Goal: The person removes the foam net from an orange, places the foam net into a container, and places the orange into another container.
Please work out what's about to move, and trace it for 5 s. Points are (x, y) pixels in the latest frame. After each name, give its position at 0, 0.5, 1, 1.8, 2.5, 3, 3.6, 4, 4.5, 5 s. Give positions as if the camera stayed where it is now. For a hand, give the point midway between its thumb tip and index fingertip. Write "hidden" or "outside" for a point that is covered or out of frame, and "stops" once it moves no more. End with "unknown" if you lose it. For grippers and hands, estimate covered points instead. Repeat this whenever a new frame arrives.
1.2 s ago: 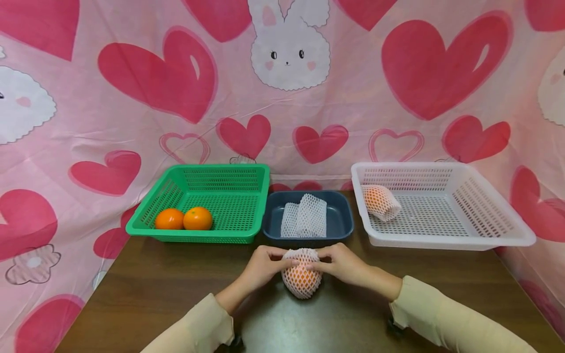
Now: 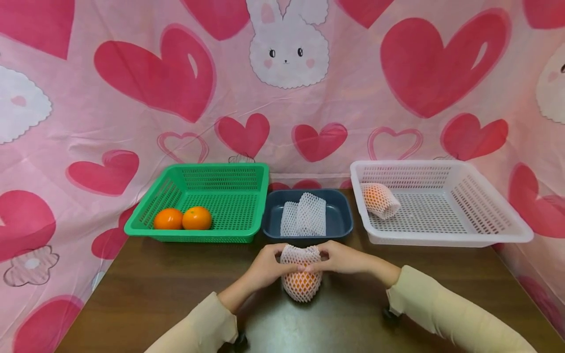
orange: (301, 280) (297, 274) (295, 272) (292, 275) (297, 272) stops
white foam net: (301, 271) (297, 266) (296, 261) (292, 256) (294, 235) (292, 205) (285, 210) (283, 214) stops
right hand: (308, 271) (305, 274) (304, 267) (301, 259) (301, 234) (300, 206) (291, 206) (292, 212) (297, 201) (291, 218)

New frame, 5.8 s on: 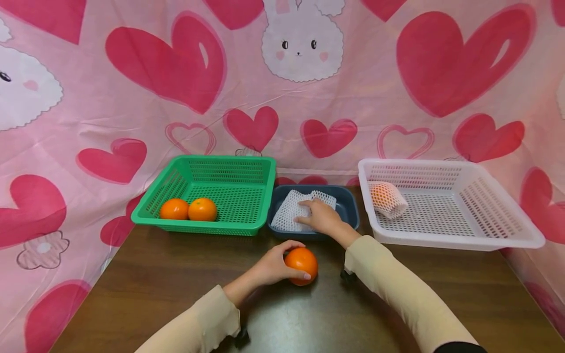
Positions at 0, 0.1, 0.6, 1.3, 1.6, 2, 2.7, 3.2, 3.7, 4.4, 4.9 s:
orange: (301, 266) (300, 266) (293, 254) (266, 233) (251, 221) (242, 213) (231, 201) (230, 210) (229, 214) stops
left hand: (307, 262) (306, 261) (298, 248) (270, 224) (253, 213) (243, 204) (231, 193) (234, 206) stops
right hand: (297, 213) (297, 212) (298, 208) (287, 208) (277, 214) (270, 212) stops

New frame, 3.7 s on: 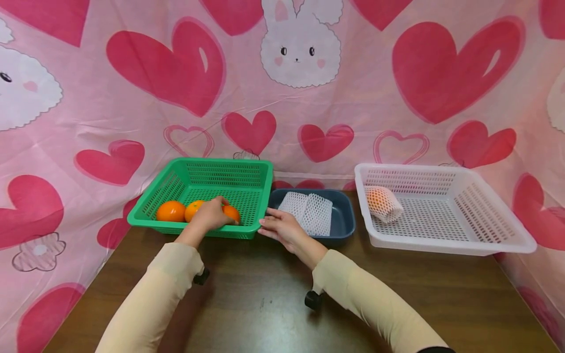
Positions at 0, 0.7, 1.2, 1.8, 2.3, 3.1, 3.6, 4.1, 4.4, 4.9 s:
left hand: (231, 213) (231, 213) (232, 211) (237, 199) (255, 196) (289, 202) (314, 206) (336, 209) (350, 210) (363, 214)
right hand: (261, 216) (262, 216) (264, 218) (267, 219) (286, 210) (330, 194) (366, 185) (385, 184) (386, 187) (382, 192)

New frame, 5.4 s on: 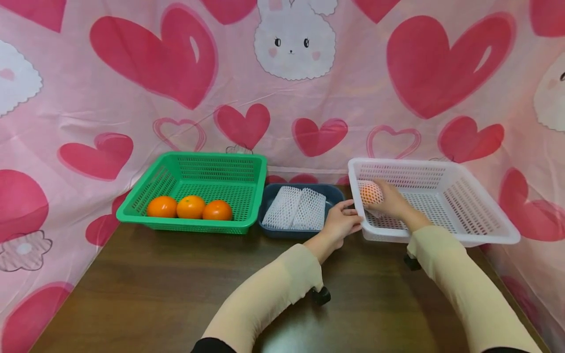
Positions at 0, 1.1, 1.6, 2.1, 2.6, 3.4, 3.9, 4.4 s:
orange: (373, 195) (377, 199) (383, 199) (383, 194) (363, 201) (333, 225) (318, 246) (311, 256)
white foam net: (374, 197) (379, 200) (383, 200) (383, 194) (364, 202) (333, 225) (319, 246) (314, 255)
left hand: (362, 210) (361, 211) (360, 212) (358, 210) (345, 211) (318, 224) (309, 236) (302, 247)
right hand: (371, 193) (378, 198) (384, 198) (381, 194) (365, 202) (335, 226) (318, 247) (312, 256)

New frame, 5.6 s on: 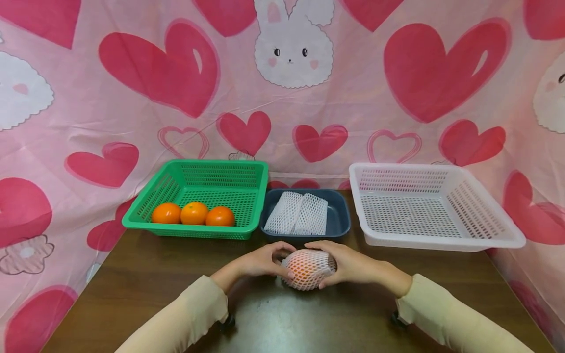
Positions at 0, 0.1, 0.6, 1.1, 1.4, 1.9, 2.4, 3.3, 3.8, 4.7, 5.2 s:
orange: (305, 269) (306, 268) (300, 266) (297, 267) (297, 269) (295, 271) (292, 272) (286, 274) stops
white foam net: (308, 269) (308, 268) (305, 263) (300, 264) (299, 266) (296, 268) (294, 266) (288, 265) (290, 264) (290, 252) (293, 239)
right hand: (312, 268) (312, 267) (308, 263) (307, 263) (307, 262) (307, 263) (300, 258) (295, 268) (293, 261) (296, 250) (301, 234)

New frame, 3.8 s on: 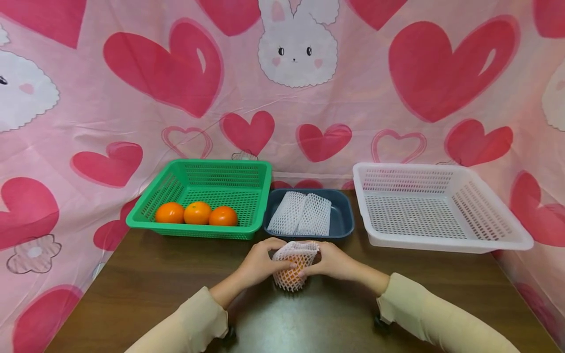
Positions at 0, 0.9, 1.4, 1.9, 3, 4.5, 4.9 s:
white foam net: (293, 265) (294, 252) (296, 240) (308, 218) (313, 213) stops
right hand: (296, 261) (299, 251) (304, 234) (317, 214) (322, 204) (320, 206) (316, 209)

